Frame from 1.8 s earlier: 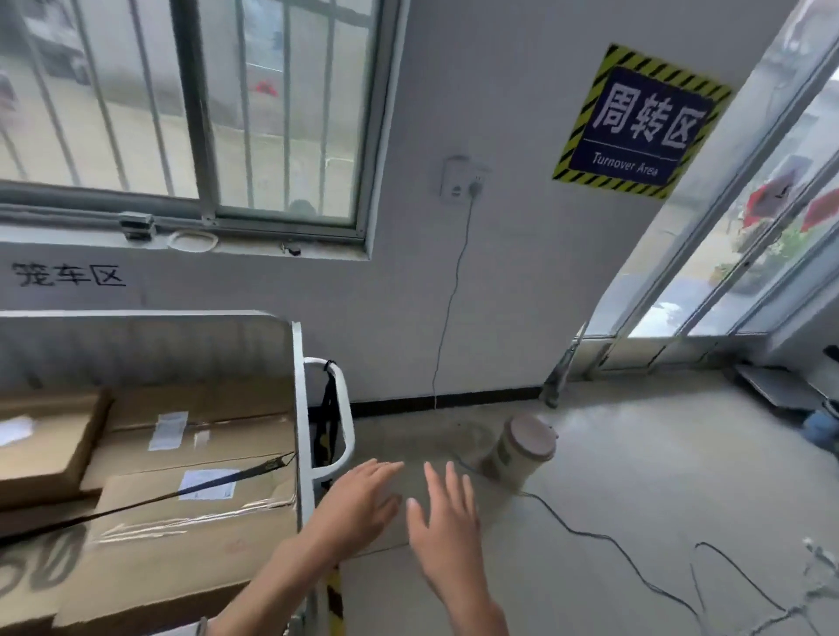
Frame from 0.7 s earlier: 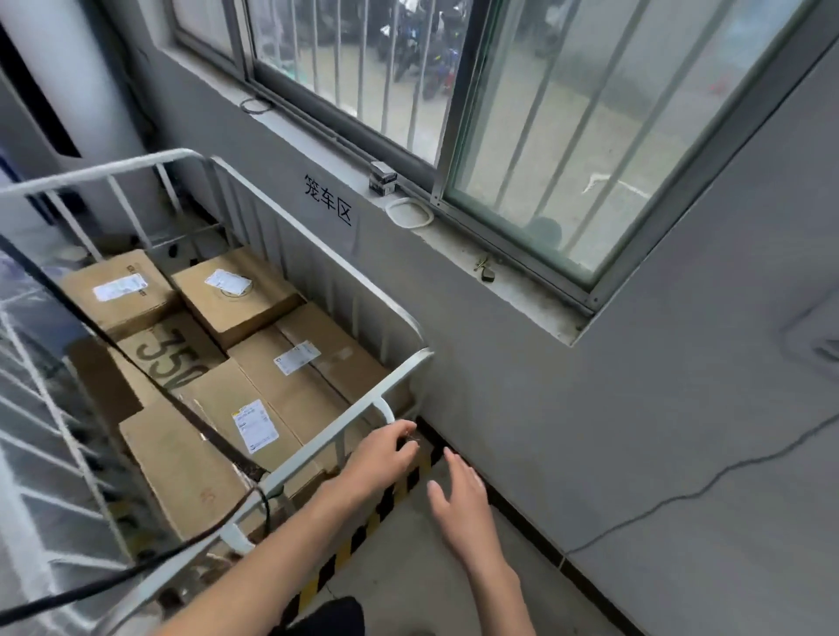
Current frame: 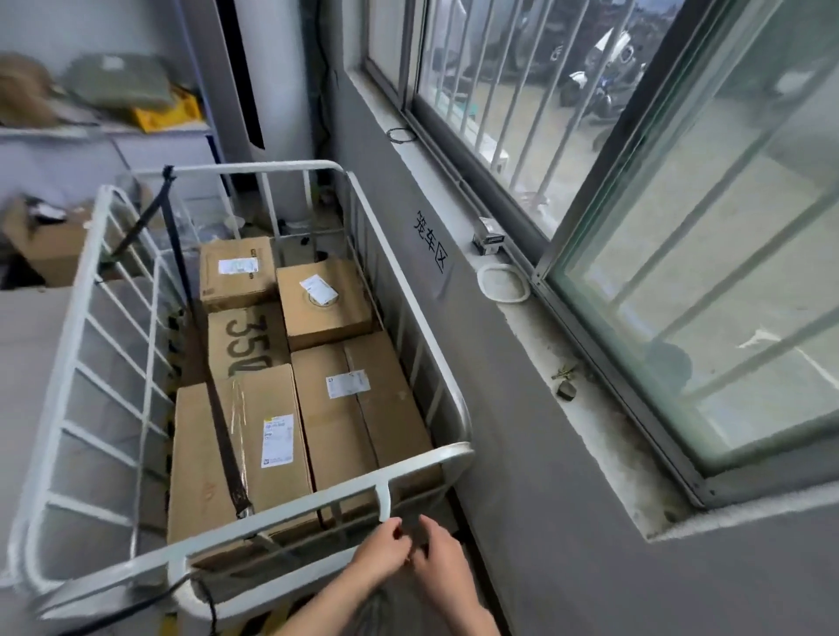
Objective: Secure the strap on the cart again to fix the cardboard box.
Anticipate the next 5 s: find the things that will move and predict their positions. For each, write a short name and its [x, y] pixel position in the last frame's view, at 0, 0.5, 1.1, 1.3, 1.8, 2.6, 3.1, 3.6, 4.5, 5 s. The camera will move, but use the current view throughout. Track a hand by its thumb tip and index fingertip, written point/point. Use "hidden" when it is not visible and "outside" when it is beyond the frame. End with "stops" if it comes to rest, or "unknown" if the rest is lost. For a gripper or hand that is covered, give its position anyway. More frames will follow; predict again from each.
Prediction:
black elastic strap with metal hooks: [409, 548] [398, 544] [349, 560] outside outside outside outside outside [68, 292] [178, 263]
left hand: [406, 536]/[405, 522] [404, 529]/[397, 522] [350, 575]/[365, 614] outside outside outside outside outside outside [140, 124]/[150, 126]
right hand: [416, 550]/[421, 515] [432, 548]/[424, 513] [358, 602]/[340, 595] outside outside outside outside outside [9, 127]/outside [146, 113]/[148, 106]

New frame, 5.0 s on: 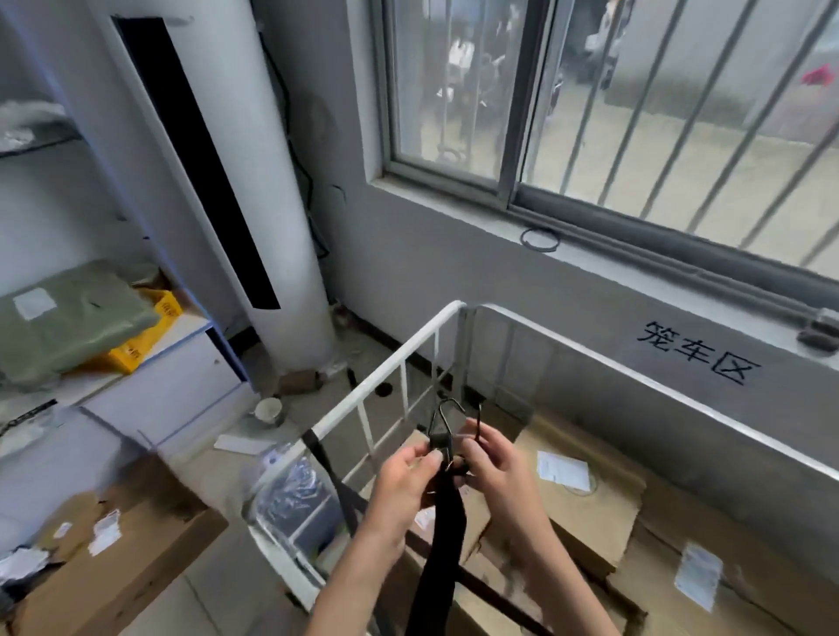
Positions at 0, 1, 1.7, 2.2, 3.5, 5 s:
black elastic strap with metal hooks: [438, 577] [420, 457] [478, 513] [664, 528] hidden outside
left hand: [439, 456]/[451, 448] [402, 385]/[407, 386] [487, 421]/[494, 426] [680, 531]/[696, 549] outside outside
right hand: [463, 439]/[455, 423] [453, 388]/[455, 379] [614, 439]/[613, 429] outside unknown

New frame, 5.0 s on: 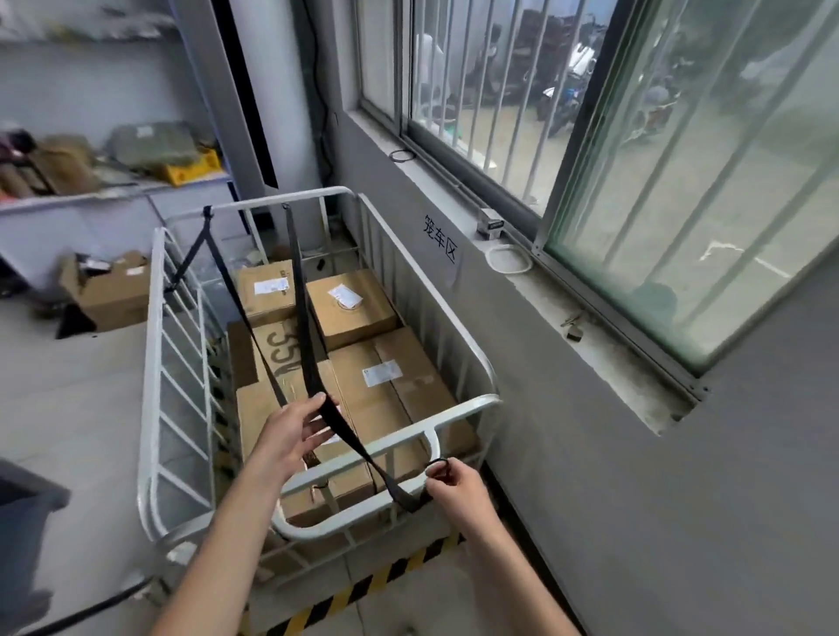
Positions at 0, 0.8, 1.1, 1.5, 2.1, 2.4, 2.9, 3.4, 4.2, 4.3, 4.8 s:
black elastic strap with metal hooks: [311, 367] [331, 333] [356, 317] [373, 322] [381, 318] [382, 324] [374, 355] [375, 346] [376, 328] stops
left hand: [323, 399]/[335, 401] [347, 362]/[361, 362] [377, 384]/[384, 388] [409, 402]/[414, 404] [413, 376]/[413, 383] [422, 385]/[426, 391] [416, 388]/[425, 386] [415, 379]/[421, 385] [413, 399]/[417, 391] [415, 395]/[419, 397] [412, 390]/[416, 414]
right hand: [429, 482]/[424, 481] [417, 441]/[405, 439] [423, 414]/[415, 414] [417, 382]/[410, 383] [412, 391]/[408, 397] [416, 424]/[418, 434] [403, 445]/[406, 458] [399, 434]/[395, 438] [403, 368]/[402, 368] [406, 369]/[404, 371] [425, 350]/[416, 346]

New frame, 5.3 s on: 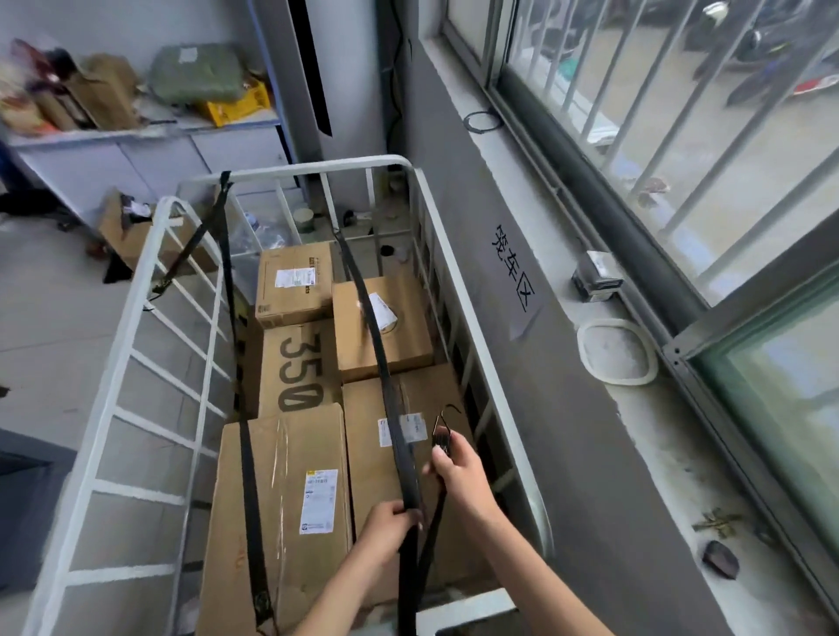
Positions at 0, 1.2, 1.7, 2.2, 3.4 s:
black elastic strap with metal hooks: [399, 446] hidden hidden hidden [364, 417]

